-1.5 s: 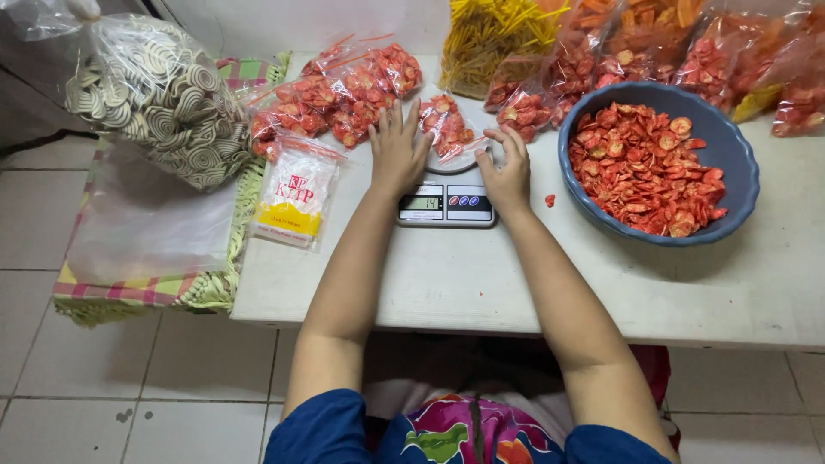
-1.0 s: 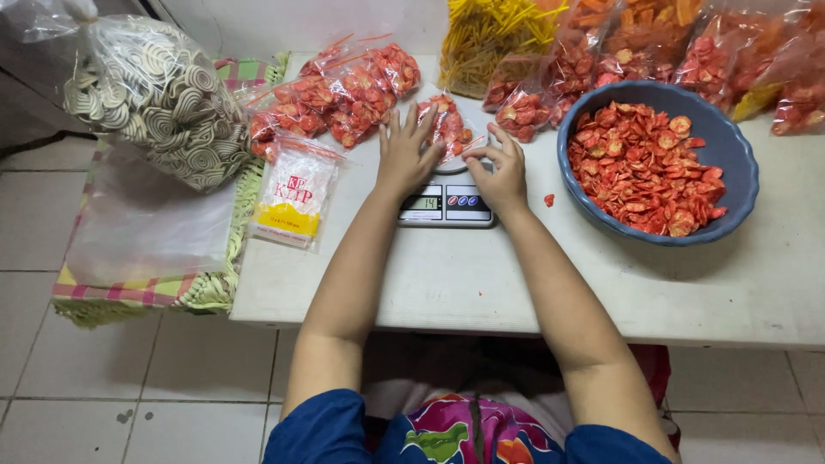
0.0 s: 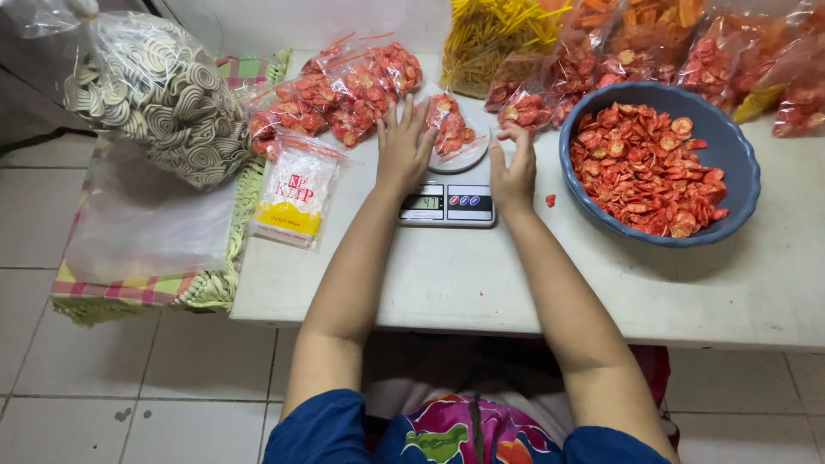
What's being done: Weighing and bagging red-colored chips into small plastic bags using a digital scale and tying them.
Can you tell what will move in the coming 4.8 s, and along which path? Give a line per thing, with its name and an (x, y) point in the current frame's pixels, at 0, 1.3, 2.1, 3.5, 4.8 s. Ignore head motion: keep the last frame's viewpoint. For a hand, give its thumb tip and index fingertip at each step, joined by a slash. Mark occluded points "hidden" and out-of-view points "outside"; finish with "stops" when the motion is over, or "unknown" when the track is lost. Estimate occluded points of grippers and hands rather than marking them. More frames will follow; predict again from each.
left hand: (436, 128)/(429, 98) (437, 138)/(431, 104) (416, 118)/(393, 83) (442, 139)/(440, 106) (451, 173)/(426, 93)
right hand: (494, 143)/(500, 139) (467, 161)/(469, 148) (575, 131)/(568, 119) (574, 173)/(573, 164) (574, 160)/(574, 151)

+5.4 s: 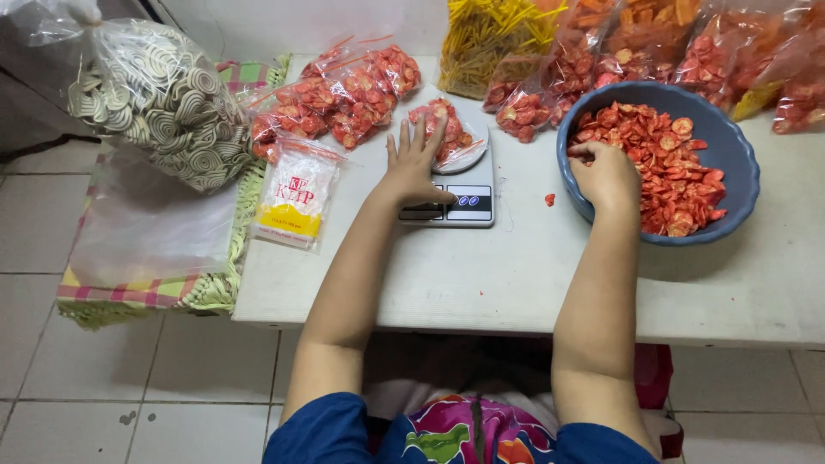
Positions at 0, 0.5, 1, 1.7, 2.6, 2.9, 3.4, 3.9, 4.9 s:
small zip bag filled with red chips: (447, 131) (447, 131) (447, 131) (449, 154) (453, 151) (451, 154) (449, 158) (449, 162) (466, 176)
left hand: (455, 202)/(444, 118) (455, 203)/(443, 116) (446, 160)/(443, 155) (441, 130)/(439, 111) (429, 123)/(429, 123) (433, 128)/(431, 125) (433, 130)/(434, 129) (434, 130)/(435, 129) (464, 147)/(464, 144)
right hand: (570, 163)/(570, 154) (586, 136)/(599, 116) (488, 142)/(502, 112) (447, 163)/(457, 155) (458, 153)/(468, 142) (455, 155)/(465, 144) (451, 157)/(461, 146) (452, 160)/(461, 149) (491, 140)/(493, 133)

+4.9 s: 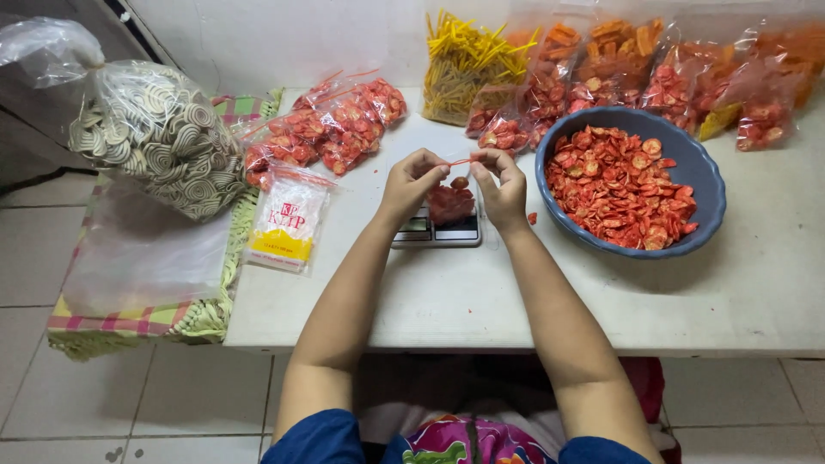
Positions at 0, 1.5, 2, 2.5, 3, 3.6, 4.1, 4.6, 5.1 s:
small zip bag filled with red chips: (450, 197) (299, 129) (227, 124) (291, 135) (282, 145) stops
white and yellow KP KLIP pack of zip bags: (287, 220) (287, 220) (287, 220) (287, 220) (276, 207) (383, 188) (388, 193) (395, 200) (399, 201)
left hand: (447, 169)/(448, 167) (296, 126)/(294, 127) (237, 136)/(221, 136) (307, 137)/(277, 121) (337, 195)/(289, 128) (425, 236)/(407, 149) (437, 242)/(434, 167) (442, 246)/(448, 181) (442, 244)/(434, 173)
right hand: (472, 163)/(474, 156) (493, 151)/(498, 141) (486, 155)/(489, 147) (477, 160)/(478, 152) (470, 167)/(469, 161) (434, 193)/(432, 187) (433, 203)/(439, 177) (447, 195)/(450, 179) (442, 194)/(445, 181)

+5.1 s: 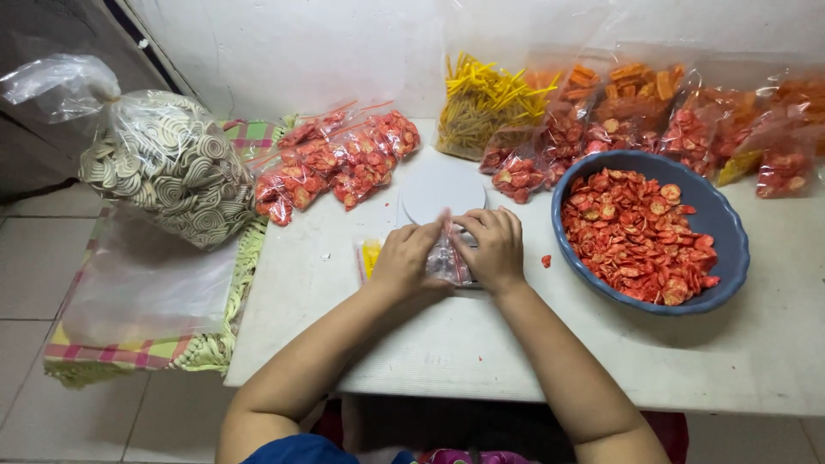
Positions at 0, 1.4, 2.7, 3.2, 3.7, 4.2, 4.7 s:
white and yellow KP KLIP pack of zip bags: (410, 260) (402, 251) (406, 255) (402, 262) (399, 269) (409, 272) (387, 258)
empty clear zip bag with red seal: hidden hidden hidden hidden hidden (442, 249) (456, 200)
left hand: (450, 288)/(445, 218) (452, 272)/(433, 204) (447, 280)/(448, 215) (452, 283)/(447, 212) (442, 278)/(444, 209) (448, 285)/(447, 210) (417, 262)/(402, 185)
right hand: (452, 236)/(455, 223) (450, 232)/(450, 223) (454, 230)/(457, 224) (443, 240)/(439, 232) (448, 236)/(444, 228) (441, 241)/(442, 234) (489, 207)/(483, 205)

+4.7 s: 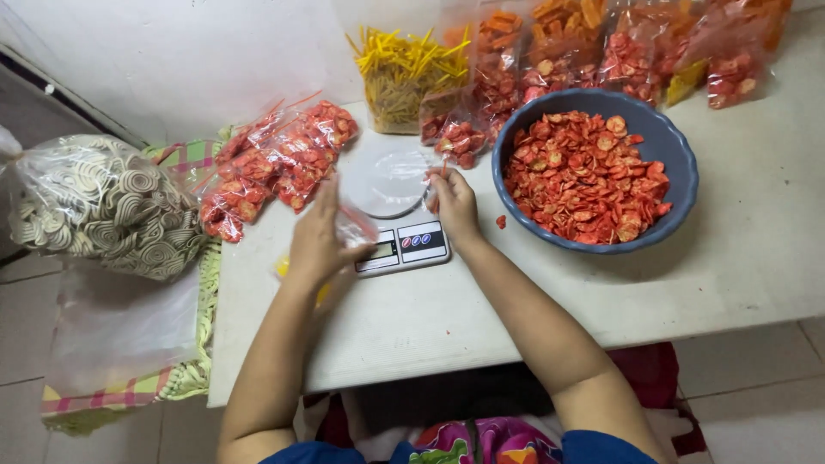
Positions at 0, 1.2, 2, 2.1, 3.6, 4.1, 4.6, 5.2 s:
white and yellow KP KLIP pack of zip bags: (329, 253) (270, 255) stops
empty clear zip bag with red seal: (401, 177) (296, 91) (273, 81) (275, 82) (377, 178) (395, 175) (388, 178) (372, 194)
left hand: (370, 248)/(335, 175) (290, 78)/(272, 60) (234, 77)/(204, 62) (240, 78)/(210, 64) (380, 190)/(394, 184) (391, 193)/(387, 184) (394, 200)/(390, 196) (403, 201)/(394, 202)
right hand: (435, 177)/(429, 176) (390, 269)/(383, 221) (422, 277)/(393, 228) (424, 275)/(397, 227) (399, 198)/(393, 186) (404, 199)/(397, 192) (391, 204)/(393, 194) (396, 204)/(389, 196)

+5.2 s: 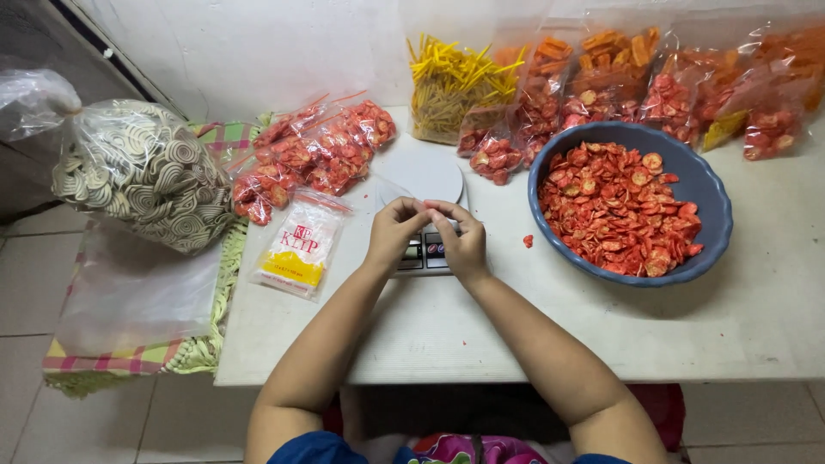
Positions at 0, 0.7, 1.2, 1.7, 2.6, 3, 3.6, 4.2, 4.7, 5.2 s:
empty clear zip bag with red seal: (407, 200) (433, 203) (423, 208) (427, 210) (446, 221) (435, 216) (417, 209) (428, 168) (447, 192) (456, 197)
left hand: (436, 211)/(426, 211) (427, 205)/(421, 205) (422, 205)/(414, 205) (424, 214)/(413, 194) (458, 248)/(449, 187) (438, 223)/(430, 190) (431, 213)/(416, 181) (451, 168)/(418, 141) (463, 198)/(445, 170) (485, 209)/(454, 179)
right hand: (431, 212)/(425, 204) (452, 201)/(445, 191) (432, 215)/(430, 200) (451, 210)/(428, 205) (437, 222)/(447, 203) (431, 223)/(439, 211) (575, 154)/(563, 148) (576, 174)/(580, 166) (577, 174)/(572, 170) (588, 164)/(583, 159)

